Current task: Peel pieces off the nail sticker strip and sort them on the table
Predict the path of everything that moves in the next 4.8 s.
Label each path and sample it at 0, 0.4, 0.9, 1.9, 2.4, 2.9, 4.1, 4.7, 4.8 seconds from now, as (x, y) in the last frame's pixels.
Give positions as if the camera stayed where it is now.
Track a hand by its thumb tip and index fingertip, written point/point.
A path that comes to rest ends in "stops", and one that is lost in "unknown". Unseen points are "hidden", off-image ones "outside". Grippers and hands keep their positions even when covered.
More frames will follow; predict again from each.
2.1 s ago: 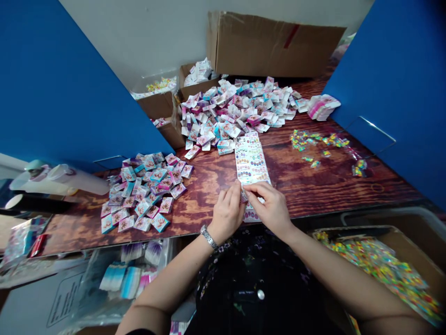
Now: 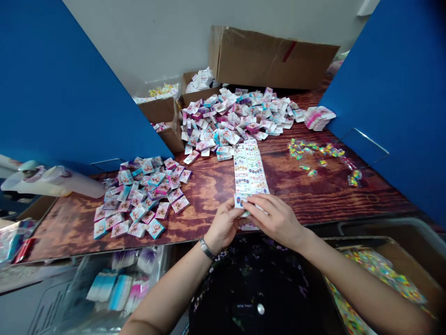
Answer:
small blue and white printed box: hidden hidden hidden hidden hidden (226, 133) (231, 201) (236, 209) (234, 208)
nail sticker piece: (243, 201) (245, 202) (246, 202) (287, 171) (284, 175) (281, 175) (263, 186) (245, 199) (245, 199)
left hand: (248, 208)/(248, 201) (244, 201)/(247, 198) (250, 207)/(252, 207) (239, 193)/(240, 194) (224, 144)/(229, 133) (232, 139)/(234, 129) (229, 193)/(240, 199) (234, 195)/(242, 208) (233, 197)/(240, 207)
right hand: (252, 214)/(242, 205) (250, 219)/(241, 213) (253, 203)/(248, 199) (292, 172)/(288, 168) (284, 177)/(282, 174) (282, 177)/(280, 170) (272, 194)/(262, 187) (257, 205)/(243, 201) (255, 208)/(242, 200)

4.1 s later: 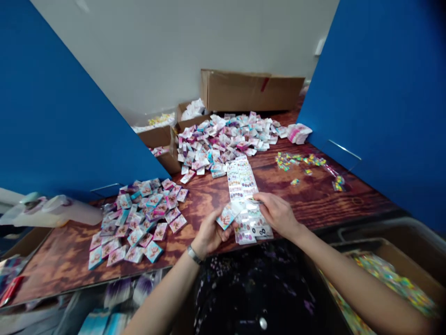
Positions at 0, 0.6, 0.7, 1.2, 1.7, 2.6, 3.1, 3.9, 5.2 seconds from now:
small blue and white printed box: (226, 217) (233, 225) (232, 224) (235, 228) (238, 223) (240, 222) (237, 225) (238, 224) (227, 226)
nail sticker piece: (254, 199) (239, 213) (238, 213) hidden hidden hidden hidden hidden hidden
left hand: (224, 208)/(234, 214) (228, 211)/(237, 222) (228, 212)/(235, 222) (229, 215)/(232, 218) (231, 228)/(233, 211) (234, 227)/(236, 210) (237, 229)/(235, 210) (235, 228)/(235, 214) (222, 227)/(219, 204)
right hand: (263, 206)/(253, 201) (250, 218)/(237, 215) (248, 221)/(235, 214) (239, 220)/(237, 212) (235, 220)/(235, 213) (239, 218)/(242, 210) (242, 224)/(235, 218) (236, 219)/(235, 215) (233, 224)/(224, 208)

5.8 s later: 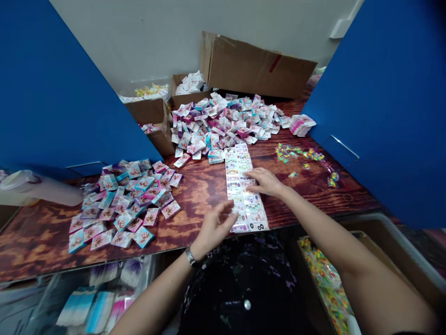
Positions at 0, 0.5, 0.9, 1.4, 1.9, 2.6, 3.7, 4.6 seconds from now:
small blue and white printed box: (216, 154) (216, 154) (216, 154) (216, 154) (216, 154) (216, 154) (212, 153) (232, 201)
nail sticker piece: (256, 213) (257, 215) (237, 218) (235, 210) (236, 210) (296, 174) (278, 195) (238, 195)
left hand: (239, 215)/(236, 203) (255, 219)/(256, 220) (243, 204)/(245, 204) (244, 212)/(243, 213) (241, 217)/(245, 215) (238, 210)/(237, 209) (219, 162)/(215, 154) (237, 209)/(234, 194)
right hand: (248, 188)/(245, 177) (248, 189)/(245, 182) (255, 232)/(244, 231) (249, 212)/(238, 208) (243, 213)/(236, 209) (297, 174)/(296, 176) (279, 197)/(279, 197) (247, 204)/(236, 202)

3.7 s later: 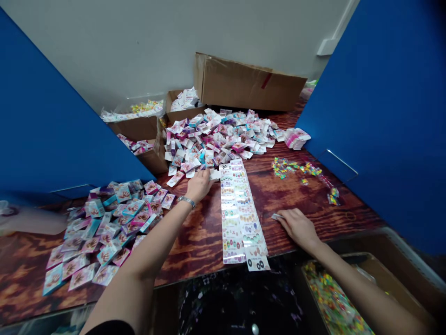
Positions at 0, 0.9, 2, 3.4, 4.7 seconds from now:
small blue and white printed box: (206, 171) (227, 230) (228, 235) (229, 241) (230, 241)
nail sticker piece: (277, 217) (231, 228) hidden hidden hidden
left hand: (214, 181)/(210, 172) (232, 239)/(229, 222) (228, 246)/(227, 227) (230, 248)/(232, 238) (228, 243)/(223, 218)
right hand: (278, 218)/(278, 218) (242, 235)/(231, 234) (235, 232)/(232, 229) (232, 242)/(233, 231) (231, 248)/(228, 230)

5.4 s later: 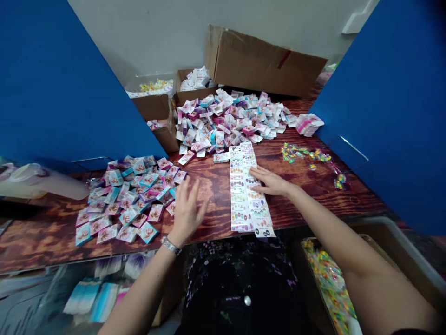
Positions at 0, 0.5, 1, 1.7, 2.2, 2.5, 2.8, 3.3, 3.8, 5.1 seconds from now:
small blue and white printed box: (201, 199) (178, 192) stops
nail sticker piece: (261, 214) (259, 210) (248, 204) (238, 203) (310, 173) (318, 178) (300, 155) (289, 167) (272, 176) (276, 173)
left hand: (207, 199)/(199, 180) (254, 214)/(258, 214) (242, 204)/(250, 205) (243, 209)/(247, 213) (225, 202)/(223, 199) (217, 201)/(214, 200) (216, 203)/(214, 199) (216, 204)/(217, 199) stops
right hand: (253, 188)/(247, 173) (254, 186)/(250, 184) (257, 193)/(251, 188) (245, 206)/(241, 198) (316, 176)/(312, 176) (322, 175)/(324, 177) (306, 156)/(306, 157) (294, 165)/(295, 167) (275, 174)/(273, 175) (277, 174)/(277, 172)

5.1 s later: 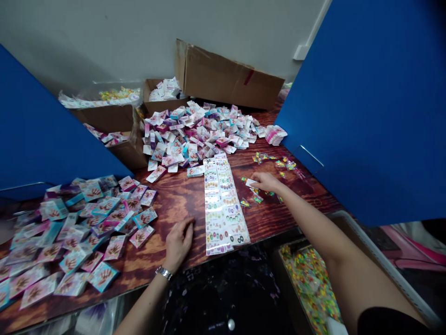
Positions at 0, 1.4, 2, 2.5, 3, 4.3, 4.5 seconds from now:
small blue and white printed box: (195, 171) (197, 179) (197, 234) (200, 256) (195, 257) (178, 250) (193, 243)
nail sticker piece: (252, 183) (254, 218) (210, 228) (209, 252) (204, 250) hidden hidden
small yellow-green wrapped trinket: hidden hidden (216, 226) (209, 249) (204, 254) (183, 247) hidden
left hand: (192, 225)/(194, 220) (200, 183)/(195, 180) (190, 224)/(195, 239) (192, 243)/(204, 253) (186, 246)/(198, 256) (170, 249)/(176, 237) (192, 260)/(190, 236)
right hand: (251, 185)/(252, 183) (255, 220)/(252, 215) (226, 228)/(217, 226) (224, 255)/(207, 255) (221, 260)/(202, 257) (182, 249)/(185, 235) (194, 244)/(198, 230)

